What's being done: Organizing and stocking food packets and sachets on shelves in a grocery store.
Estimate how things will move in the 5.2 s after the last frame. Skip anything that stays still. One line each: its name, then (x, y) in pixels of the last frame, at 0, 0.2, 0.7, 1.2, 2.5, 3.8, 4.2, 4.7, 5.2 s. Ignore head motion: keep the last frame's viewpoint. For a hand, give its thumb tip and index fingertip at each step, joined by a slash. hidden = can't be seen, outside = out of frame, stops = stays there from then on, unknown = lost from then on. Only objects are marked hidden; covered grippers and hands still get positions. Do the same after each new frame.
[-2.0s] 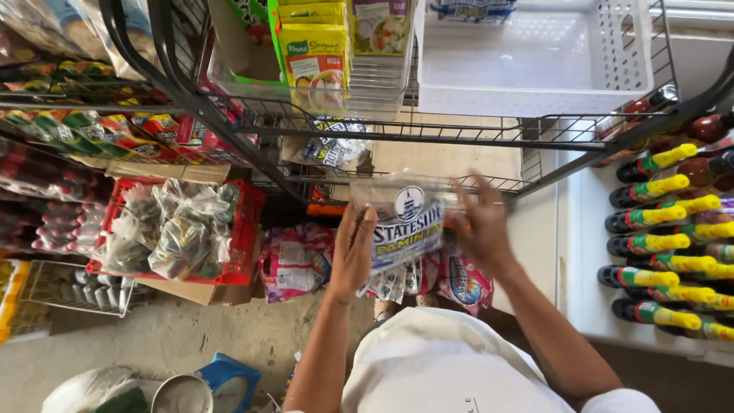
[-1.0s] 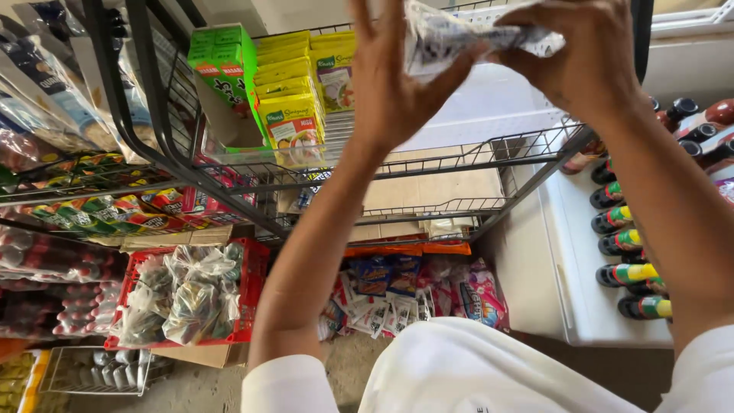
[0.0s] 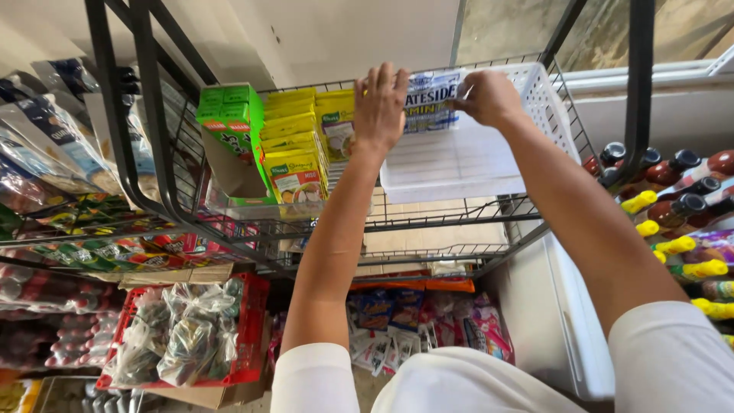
Stateside Paminta pepper packet: (318, 253) (318, 253) (318, 253) (318, 253) (381, 277) (397, 321) (380, 305) (379, 299) (426, 265)
left hand: (390, 104)/(400, 77) (405, 116)/(412, 113) (424, 126)/(419, 120) (445, 296)/(428, 295) (369, 274)/(382, 261) (382, 314)/(384, 308) (356, 296)/(363, 290) (347, 286)/(333, 265) (386, 285)/(384, 267)
right hand: (451, 110)/(466, 100) (448, 118)/(469, 92) (449, 117)/(467, 98) (442, 111)/(450, 94) (362, 312)/(357, 264) (389, 303)/(385, 290) (406, 335)/(419, 305) (418, 315)/(403, 291) (468, 274)/(458, 258)

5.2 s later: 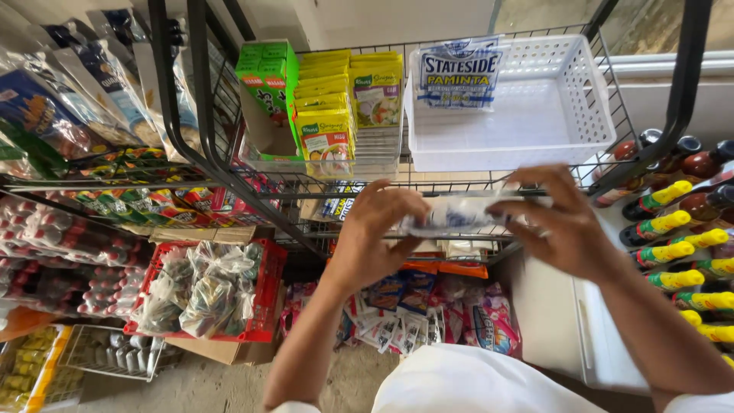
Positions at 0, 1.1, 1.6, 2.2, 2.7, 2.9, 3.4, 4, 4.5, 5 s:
Stateside Paminta pepper packet: (461, 215) (458, 78) (453, 86) stops
Stateside Paminta pepper packet: (343, 201) (343, 201) (343, 201) (346, 201) (366, 209) (400, 229) (389, 267) (404, 278) (416, 282) (414, 263)
left hand: (418, 234)/(418, 214) (466, 127)/(454, 110) (473, 140)/(458, 141) (349, 202)/(333, 189) (364, 191)/(359, 186) (405, 254)/(419, 256) (375, 279)/(384, 266) (315, 273)/(326, 247) (409, 289)/(392, 257) (383, 249)/(395, 258)
right hand: (501, 228)/(494, 209) (479, 99)/(517, 47) (479, 108)/(501, 91) (396, 232)/(395, 225) (404, 256)/(409, 236) (379, 275)/(369, 242) (410, 269)/(411, 236) (420, 258)/(413, 249) (423, 270)/(418, 257) (446, 263)/(467, 255)

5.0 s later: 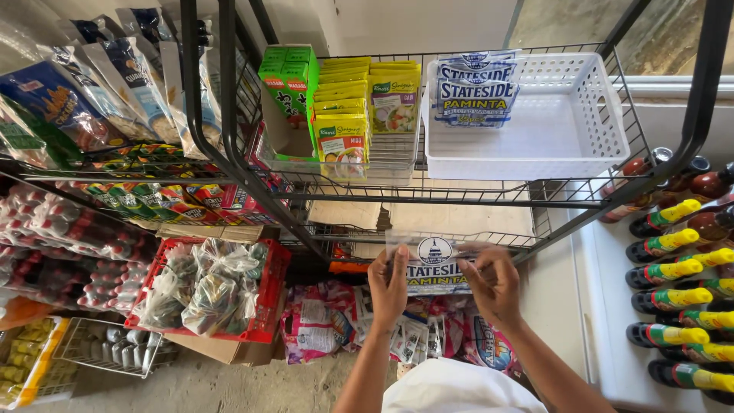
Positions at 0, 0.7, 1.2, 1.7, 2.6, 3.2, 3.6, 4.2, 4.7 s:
Stateside Paminta pepper packet: (434, 265) (438, 262) (502, 119) (475, 111) (441, 105) (447, 106) stops
left hand: (404, 250)/(415, 260) (437, 265)/(396, 254) (481, 120)/(488, 100) (463, 106)/(452, 93) outside outside outside outside outside
right hand: (465, 266)/(488, 259) (462, 282)/(459, 261) (554, 125)/(571, 103) (515, 110)/(525, 78) (412, 133)/(428, 91) outside outside outside outside

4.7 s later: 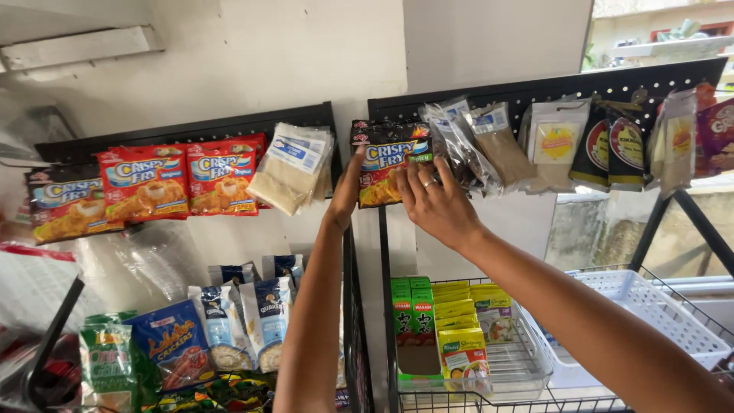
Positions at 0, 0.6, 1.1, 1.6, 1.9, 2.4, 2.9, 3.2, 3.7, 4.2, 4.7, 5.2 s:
clear star anise packet: (456, 146) (456, 146) (473, 145) (471, 142) (474, 141) (468, 149) (469, 146) (467, 148) (458, 144) (452, 147) stops
chili powder packet: (500, 143) (500, 143) (500, 143) (519, 137) (529, 138) (521, 135) (517, 138) (518, 135) (504, 134) (496, 145) stops
left hand: (358, 151)/(376, 152) (393, 163)/(351, 131) (451, 191)/(447, 155) (448, 198)/(439, 158) (453, 203)/(442, 151) (475, 166)/(451, 129) (497, 179)/(477, 130) (495, 179)/(476, 132) (485, 178)/(468, 131) (481, 178)/(463, 135) (481, 178)/(465, 133) (480, 175)/(465, 145)
right hand: (412, 192)/(405, 166) (423, 201)/(407, 174) (480, 185)/(469, 150) (474, 178)/(458, 161) (478, 185)/(458, 161) (506, 178)/(501, 154) (506, 195)/(518, 141) (509, 172)/(509, 143) (515, 190)/(504, 161) (586, 192)/(616, 142) (629, 169)/(620, 145) (632, 179)/(618, 157)

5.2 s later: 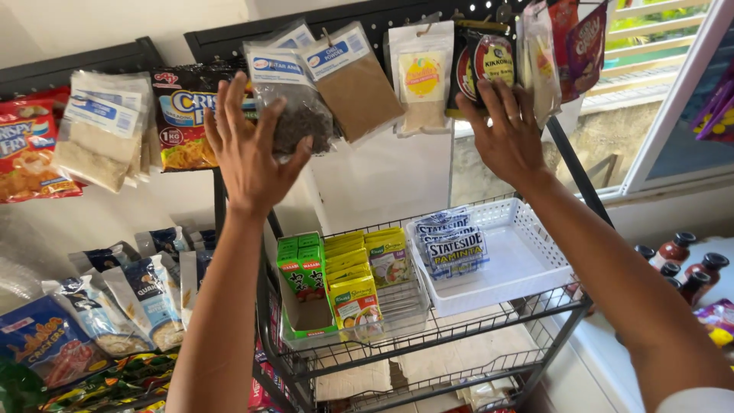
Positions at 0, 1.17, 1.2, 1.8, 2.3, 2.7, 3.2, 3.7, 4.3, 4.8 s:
black Kikkoman soy sauce pouch: (494, 67) (531, 75) (533, 72) (534, 65) (535, 70) (536, 66) (526, 68) (515, 72) (513, 75) (509, 75)
black Kikkoman soy sauce pouch: (464, 71) (497, 82) (498, 80) hidden hidden hidden hidden hidden hidden hidden
white powder pouch with yellow label: (539, 63) (539, 63) (539, 63) (539, 63) (547, 66) (536, 65) (521, 79) (549, 58) (546, 61) (524, 57)
purple gravy pouch: (585, 48) (585, 48) (585, 48) (585, 48) (604, 45) (597, 49) (590, 56) (615, 47) stops
left hand: (308, 135)/(280, 101) (504, 169)/(495, 117) (505, 170)/(495, 118) (494, 161)/(517, 102) (496, 160)/(534, 108) (489, 160)/(529, 106) (480, 168)/(513, 106) (471, 163)/(502, 111) (472, 167)/(492, 109) (463, 163)/(491, 114)
right hand: (479, 120)/(462, 97) (520, 127)/(499, 114) (519, 128)/(501, 115) (536, 136)/(529, 130) (552, 130)/(577, 73) (526, 129)/(580, 57) (565, 84)/(537, 82) (556, 80)/(579, 69) (547, 76)/(584, 16) (544, 59)/(542, 20)

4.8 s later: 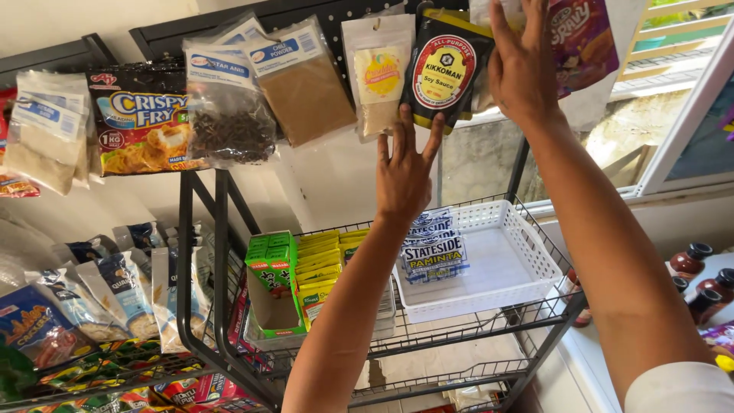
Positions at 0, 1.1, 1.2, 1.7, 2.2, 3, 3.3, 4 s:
white powder pouch with yellow label: (487, 46) (504, 55) stops
purple gravy pouch: (581, 37) (581, 37) (575, 27) (558, 36) (557, 39) (583, 39) (574, 34) (561, 32)
left hand: (415, 164)/(439, 112) (430, 154)/(457, 100) (429, 151)/(453, 100) (433, 154)/(448, 100) (431, 159)/(449, 102) (430, 161)/(449, 102) stops
right hand: (503, 50)/(496, 5) (494, 106)/(504, 57) (519, 79)/(532, 38) (573, 47)/(568, 52) outside/(580, 9) (588, 7)/(603, 6) outside (536, 92)/(598, 6)

